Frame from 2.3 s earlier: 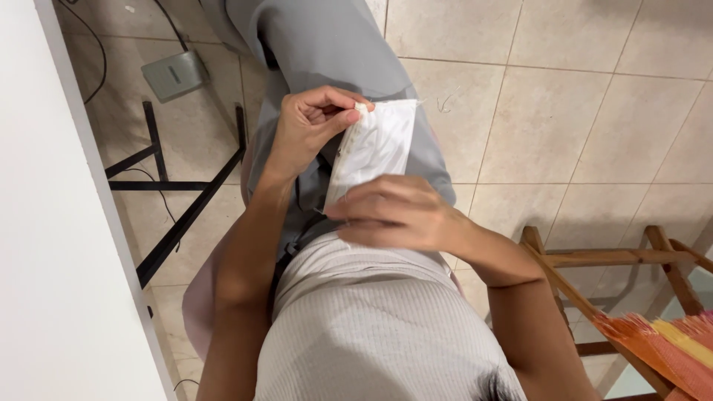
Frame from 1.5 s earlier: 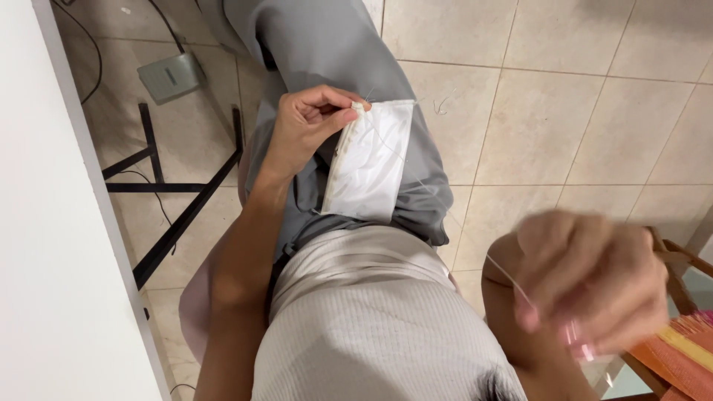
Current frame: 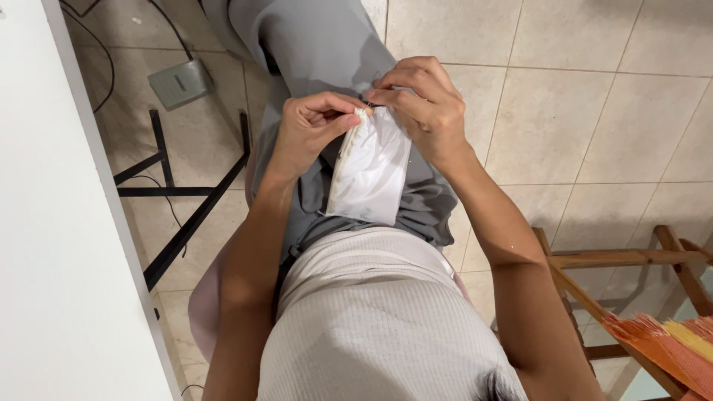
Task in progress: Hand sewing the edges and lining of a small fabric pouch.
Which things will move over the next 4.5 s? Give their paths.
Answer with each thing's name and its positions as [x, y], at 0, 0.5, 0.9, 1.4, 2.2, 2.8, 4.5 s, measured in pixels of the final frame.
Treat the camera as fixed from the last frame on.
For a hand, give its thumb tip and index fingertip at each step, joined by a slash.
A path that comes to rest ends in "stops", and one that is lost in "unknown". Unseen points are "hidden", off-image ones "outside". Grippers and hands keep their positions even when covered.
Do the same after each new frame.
sewing needle with white thread: [369, 104] [368, 102] [360, 105] [352, 218] [390, 104] [366, 97] [384, 112]
right hand: [375, 89]/[369, 92] [378, 82]/[370, 92] [368, 103]/[360, 101] [350, 261]/[349, 260] [410, 110]/[406, 111] [385, 77]/[372, 89] [409, 117]/[396, 118]

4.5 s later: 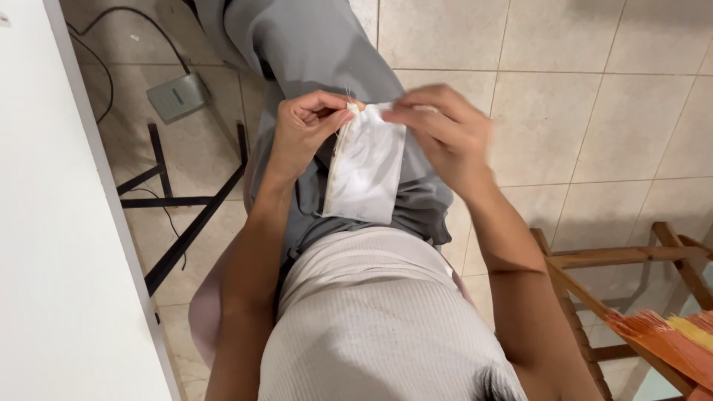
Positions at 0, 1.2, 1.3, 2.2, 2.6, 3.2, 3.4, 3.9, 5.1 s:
sewing needle with white thread: [379, 114] [354, 102] [354, 102] [356, 100] [355, 102] [347, 112] [339, 122] [381, 270] [358, 101]
right hand: [403, 117]/[390, 118] [366, 89]/[359, 97] [367, 89]/[359, 96] [366, 86]/[363, 94] [365, 89]/[360, 96] [354, 112]/[349, 110] [347, 122]/[342, 126] [398, 305]/[398, 319] [378, 87]/[368, 94]

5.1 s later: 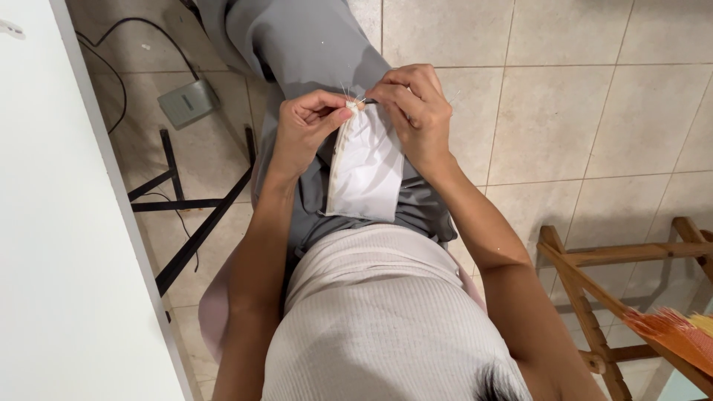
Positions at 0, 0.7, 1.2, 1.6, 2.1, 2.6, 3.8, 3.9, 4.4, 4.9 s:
white fabric pouch: [367, 165] [367, 167] [368, 168] [366, 172] [370, 145] [368, 166] stops
sewing needle with white thread: [361, 100] [360, 101] [357, 106] [348, 117] [361, 114] [374, 111] [374, 127] [372, 133] [364, 120] [355, 107]
right hand: [381, 86]/[370, 93] [377, 84]/[367, 92] [363, 98]/[360, 97] [349, 117]/[351, 104] [334, 173]/[327, 171] [376, 112]/[380, 110] [384, 123]/[381, 109] [379, 130]/[380, 124] [396, 210]/[390, 207] [403, 98]/[391, 104]

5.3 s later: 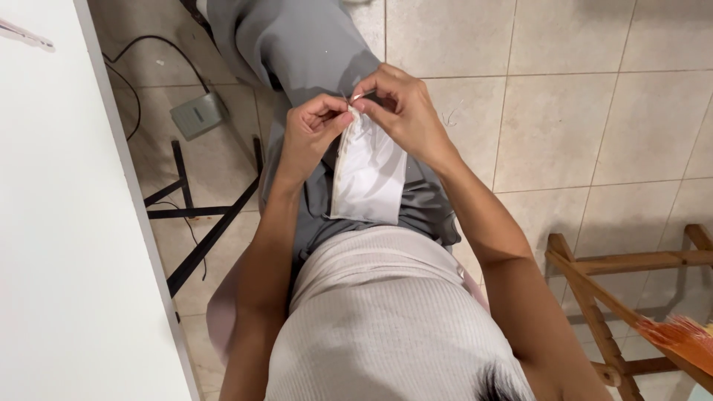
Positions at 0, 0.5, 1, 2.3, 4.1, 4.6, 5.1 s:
white fabric pouch: [370, 168] [367, 162] [368, 164] [353, 170] [356, 188] [353, 194] [348, 185]
sewing needle with white thread: [352, 101] hidden hidden hidden [362, 150] stops
left hand: [352, 114]/[351, 114] [350, 110]/[348, 109] [344, 109]/[342, 109] [334, 116]/[339, 113] [353, 153]/[351, 133] [340, 126]/[339, 117] [332, 149]/[317, 127]
right hand: [352, 99]/[352, 98] [512, 131]/[488, 134] [485, 210]/[472, 229] [347, 118]/[339, 94] unknown

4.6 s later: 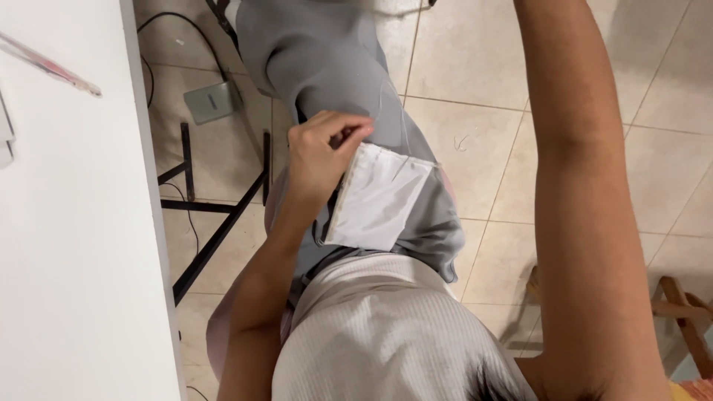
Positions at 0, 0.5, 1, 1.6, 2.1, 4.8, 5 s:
white fabric pouch: [378, 197] [373, 187] [363, 186] stops
gold-handled scissors: hidden [513, 7] [460, 169] [419, 149] [413, 140] hidden hidden
left hand: [373, 127]/[373, 118] [362, 150]/[349, 126] [359, 129]/[355, 126] [366, 127]/[361, 126] [366, 127]/[359, 125] unknown

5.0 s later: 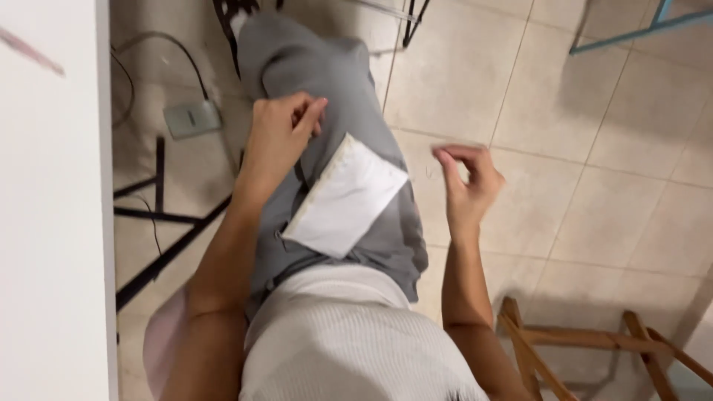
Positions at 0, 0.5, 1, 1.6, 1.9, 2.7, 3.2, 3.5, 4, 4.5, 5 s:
white fabric pouch: [345, 197] [351, 192] [372, 178] [346, 169] [366, 183] [361, 175] [363, 181] [363, 180] [366, 179] [363, 176] [360, 167]
left hand: [329, 107]/[325, 118] [342, 176]/[345, 162] [330, 234]/[336, 216] [318, 154]/[311, 140] [333, 175]/[334, 153] [336, 142]/[333, 142] [342, 149]/[337, 154] [338, 149]/[336, 150] [341, 144]/[339, 136] [340, 154]/[335, 152] [344, 136]/[344, 139]
right hand: [440, 150]/[446, 154] [381, 147]/[394, 149] [391, 127]/[395, 130] [376, 170]/[388, 168] [380, 167]/[388, 162] [350, 129]/[362, 131] [334, 126]/[349, 134] [338, 121]/[349, 129] [337, 133]/[348, 133] [371, 125]/[381, 127] [364, 130]/[357, 123]

